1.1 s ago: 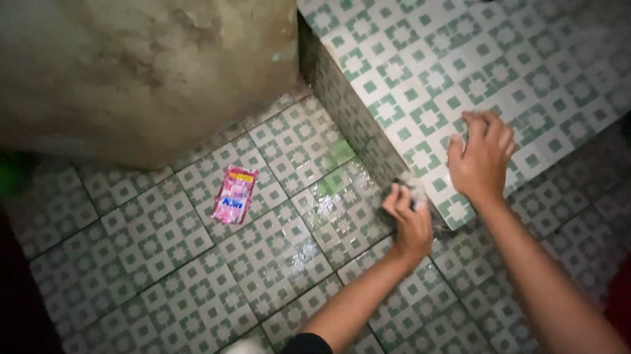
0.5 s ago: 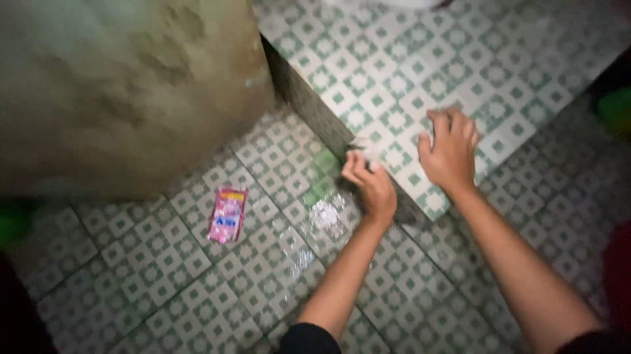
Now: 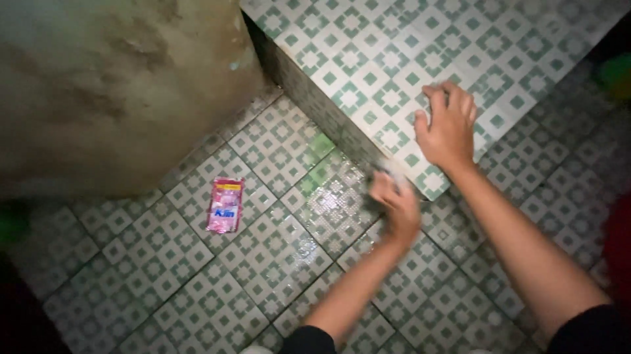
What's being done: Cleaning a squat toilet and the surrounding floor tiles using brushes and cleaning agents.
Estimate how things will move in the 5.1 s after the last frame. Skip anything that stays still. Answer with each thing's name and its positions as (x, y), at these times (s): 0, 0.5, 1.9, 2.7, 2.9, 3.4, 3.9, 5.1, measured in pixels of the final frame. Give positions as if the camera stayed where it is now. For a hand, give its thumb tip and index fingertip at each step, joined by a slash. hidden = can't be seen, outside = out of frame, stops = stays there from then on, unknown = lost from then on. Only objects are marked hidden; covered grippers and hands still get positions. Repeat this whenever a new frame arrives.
small black scrub brush with white bristles: (390, 175) (400, 190) (316, 120) (323, 136) (290, 100) (283, 96) (298, 107) (393, 183)
left hand: (405, 183)/(391, 177) (416, 197)/(398, 188) (322, 118)/(315, 116) (342, 148)/(308, 121) (311, 111)/(275, 92) (285, 97)/(272, 91) (306, 110)/(286, 103) (392, 188)/(366, 175)

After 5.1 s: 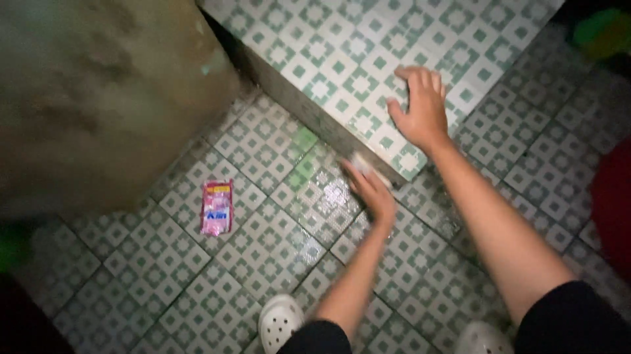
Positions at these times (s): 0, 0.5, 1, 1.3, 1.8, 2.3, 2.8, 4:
small black scrub brush with white bristles: (367, 167) (380, 189) (363, 44) (449, 45) outside outside outside outside
green and yellow toilet brush: (606, 36) (606, 36) (606, 36) (606, 36) (606, 36) (606, 36) (575, 70) outside
left hand: (366, 172)/(341, 162) (377, 187)/(359, 181) (370, 62)/(366, 31) (446, 64)/(461, 41) (486, 12)/outside (486, 12)/outside (486, 8)/outside outside
right hand: (390, 100)/(396, 75) (391, 100)/(401, 74) (433, 98)/(437, 73) (505, 82)/(517, 61) (577, 98)/(597, 87) (595, 80)/(607, 67) (599, 68)/(595, 72) outside

